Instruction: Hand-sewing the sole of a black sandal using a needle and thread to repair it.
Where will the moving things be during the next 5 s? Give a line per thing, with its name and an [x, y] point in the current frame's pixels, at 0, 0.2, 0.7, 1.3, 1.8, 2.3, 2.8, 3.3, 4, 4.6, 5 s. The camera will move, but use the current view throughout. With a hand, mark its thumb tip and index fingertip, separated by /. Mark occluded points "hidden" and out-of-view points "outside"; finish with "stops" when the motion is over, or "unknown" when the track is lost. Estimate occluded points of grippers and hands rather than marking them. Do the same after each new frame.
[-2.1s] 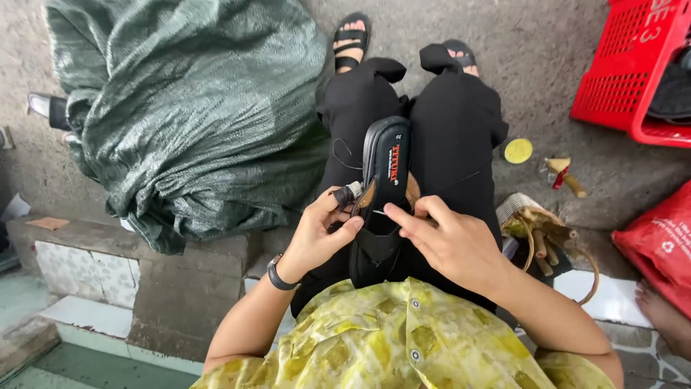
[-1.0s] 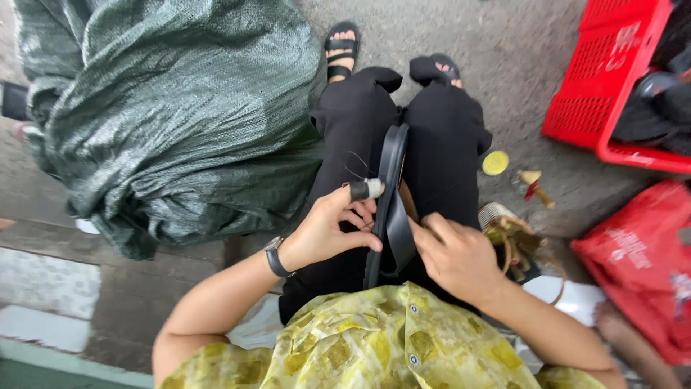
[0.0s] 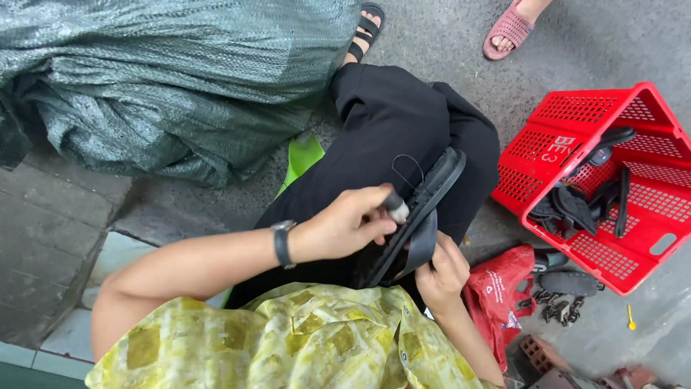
black thong sandal: [416, 219] [414, 221] [403, 220] [397, 211] [385, 209] [384, 213] [384, 213] [384, 213] [377, 205] [384, 208] [396, 214]
sewing awl with wooden handle: hidden hidden hidden hidden [420, 242] [529, 280] [439, 256] [450, 243] [429, 226] [435, 239] hidden
black thread: [405, 171] [410, 170] [412, 169] [437, 172] [432, 169] [431, 245] [455, 176] [442, 170] [433, 193] [425, 214] hidden
left hand: [394, 222]/[402, 207] [388, 245]/[401, 211] [388, 233]/[388, 173] [410, 253]/[404, 256] [374, 260]/[374, 253] [375, 255]/[385, 213] [408, 213]/[391, 234] [448, 67]/[442, 85] [391, 217]/[400, 187] [399, 242]/[415, 188] [417, 244]/[442, 156]
right hand: [418, 240]/[416, 236] [422, 243]/[417, 240] [424, 244]/[417, 237] [429, 268]/[417, 258] [424, 255]/[423, 247] [523, 289]/[505, 285] [424, 260]/[435, 228] [437, 248]/[440, 226] [435, 235]/[424, 211] [440, 242]/[417, 218] [413, 241]/[416, 217]

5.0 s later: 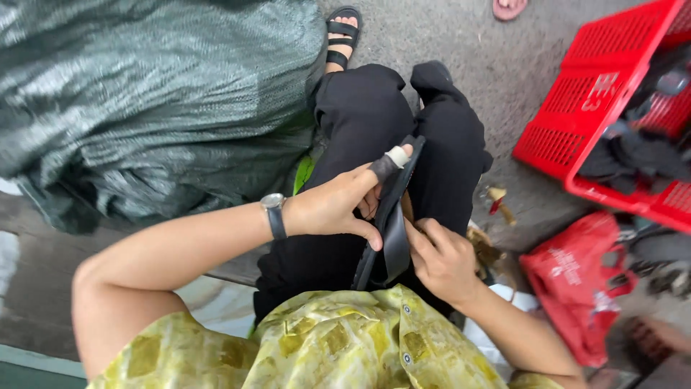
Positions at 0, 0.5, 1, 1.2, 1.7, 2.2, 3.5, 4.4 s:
black thong sandal: [392, 216] [416, 223] [408, 227] [404, 226] [417, 226] [437, 230] [392, 236] [393, 238]
left hand: [387, 248]/[400, 153] [385, 261]/[385, 181] [373, 260]/[370, 218] [363, 256]/[365, 215] [380, 267]/[378, 219] [393, 280]/[377, 228] [356, 235]/[361, 214] [391, 260]/[380, 240]
right hand: [408, 241]/[402, 217] [413, 242]/[418, 226] [411, 241]/[399, 235] [407, 243]/[395, 225] [402, 240]/[413, 231] [419, 246]/[431, 237] [408, 247]/[395, 242] [475, 270]/[443, 246]

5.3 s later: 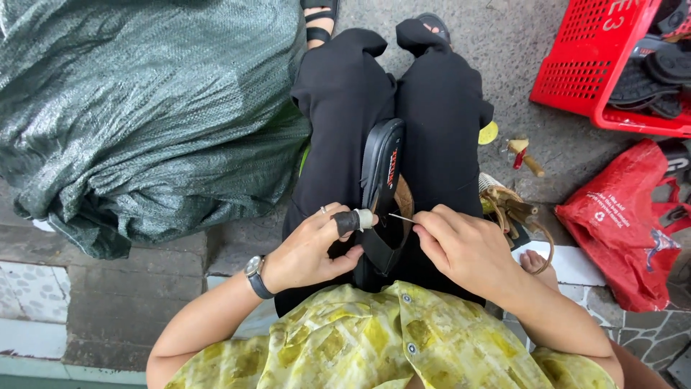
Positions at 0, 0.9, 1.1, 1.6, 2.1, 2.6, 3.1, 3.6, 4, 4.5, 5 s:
black thong sandal: [382, 202] [381, 203] [380, 202] [387, 203] [387, 203] [387, 203] [380, 200] [383, 202] [396, 201] [424, 197] [412, 199]
sewing awl with wooden handle: [408, 219] [398, 217] [393, 219] [414, 228] [434, 238] [447, 208] [400, 198] [429, 204] hidden hidden hidden
black thread: hidden hidden hidden [345, 207] [346, 190] [347, 169] hidden hidden hidden hidden hidden
left hand: [363, 245]/[361, 233] [358, 247]/[362, 225] [357, 248]/[359, 226] [334, 229]/[297, 223] [315, 187]/[354, 187] [288, 71]/[269, 75] [366, 218]/[365, 166] [366, 229]/[363, 152] [374, 226]/[369, 196] [387, 239]/[366, 206] [366, 202]/[363, 165]
right hand: [423, 227]/[416, 222] [408, 224]/[405, 223] [403, 226]/[398, 224] outside [425, 230]/[408, 222] [432, 222]/[429, 191] [418, 208]/[396, 185] [428, 207]/[392, 187] [413, 208]/[394, 192] [425, 207]/[422, 196] [406, 203]/[399, 199]

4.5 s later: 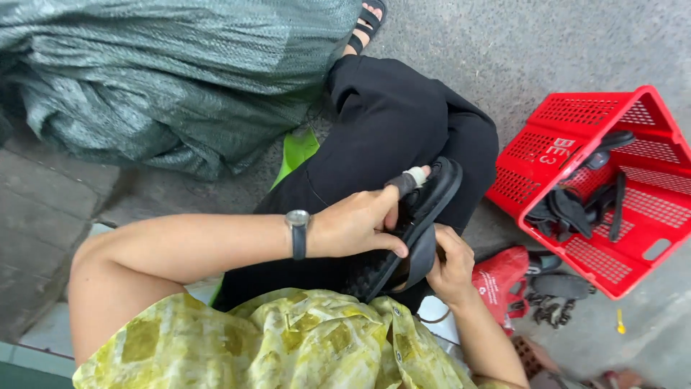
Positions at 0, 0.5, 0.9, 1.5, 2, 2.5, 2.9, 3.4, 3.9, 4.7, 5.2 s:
black thong sandal: [415, 229] [402, 227] [389, 222] [316, 144] [340, 195] [384, 215] [376, 215] [376, 215] [376, 215] [364, 208] [375, 214]
sewing awl with wooden handle: hidden hidden hidden hidden [403, 235] [405, 234] [416, 243] [429, 255] [542, 238] [419, 216] hidden
black thread: hidden hidden hidden hidden hidden hidden [358, 202] [467, 212] [386, 181] [459, 203] [381, 195]
left hand: [413, 257]/[397, 219] [386, 215]/[396, 181] [389, 225]/[393, 197] [312, 152]/[316, 151] [336, 224]/[349, 207] [390, 244]/[384, 235] [361, 227]/[354, 190] [410, 144]/[416, 163] [409, 112]/[405, 52] [379, 221]/[412, 167] [395, 234]/[427, 151]
right hand: [423, 239]/[428, 228] [415, 229]/[413, 224] [430, 240]/[416, 216] [396, 250]/[394, 227] [406, 251]/[406, 240] [410, 248]/[408, 241] [495, 272]/[501, 253] [421, 250]/[416, 233] [511, 234]/[534, 223] [429, 228]/[416, 201] [408, 228]/[412, 202]

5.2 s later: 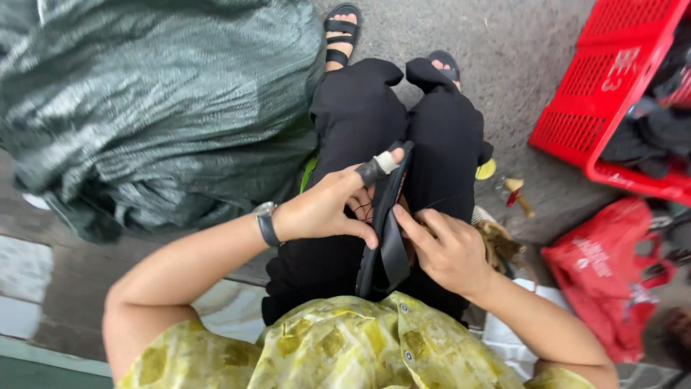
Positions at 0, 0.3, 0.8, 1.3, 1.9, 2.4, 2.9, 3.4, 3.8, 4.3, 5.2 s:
black thong sandal: [385, 221] [396, 225] [448, 226] [472, 242] [420, 235] [398, 230] [399, 230] [381, 226] [378, 223] stops
sewing awl with wooden handle: hidden hidden hidden hidden hidden hidden hidden [410, 255] [405, 233] stops
black thread: [363, 209] hidden hidden hidden hidden [425, 206] [440, 212] [429, 212] [432, 211] [435, 214] [440, 211]
left hand: [378, 246]/[391, 154] [375, 248]/[387, 188] [379, 265]/[353, 205] [412, 291]/[410, 228] [365, 264]/[334, 239] [359, 227]/[358, 205] [386, 243]/[372, 220] [369, 265]/[353, 272] [380, 267]/[367, 270] [360, 261]/[363, 254] [360, 262]/[366, 252]
right hand: [408, 232]/[396, 207] [399, 224]/[392, 202] [458, 240]/[476, 230] [454, 242]/[485, 226] [421, 243]/[426, 229] [397, 228]/[389, 219] [441, 243]/[421, 225] [418, 264]/[408, 244] [414, 246]/[411, 236] [408, 240]/[402, 233] [395, 232]/[391, 231]

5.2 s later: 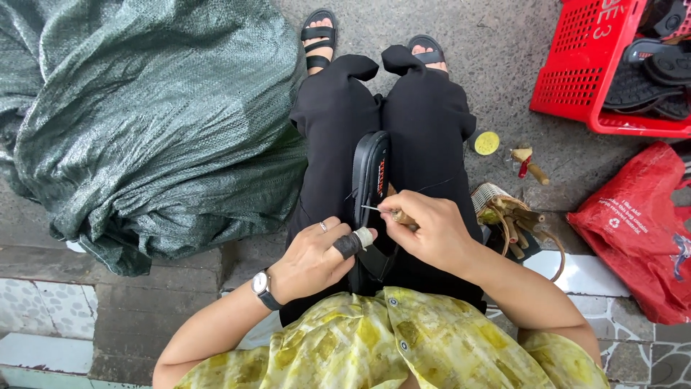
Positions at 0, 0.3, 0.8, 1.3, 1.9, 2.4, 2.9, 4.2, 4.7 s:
black thong sandal: [371, 212] [370, 210] [376, 212] [373, 210] [379, 211] [378, 213] [378, 214] [471, 252] [471, 252]
sewing awl with wooden handle: [391, 213] [394, 211] [390, 215] [397, 210] [390, 210] [388, 211] [388, 213] outside [387, 208]
right hand: [386, 214]/[382, 213] [380, 220]/[386, 209] [395, 202]/[390, 205] [412, 219]/[403, 204] [410, 221]/[400, 210] [407, 220]/[398, 212] [405, 221]/[394, 212] outside [399, 218]/[390, 199]

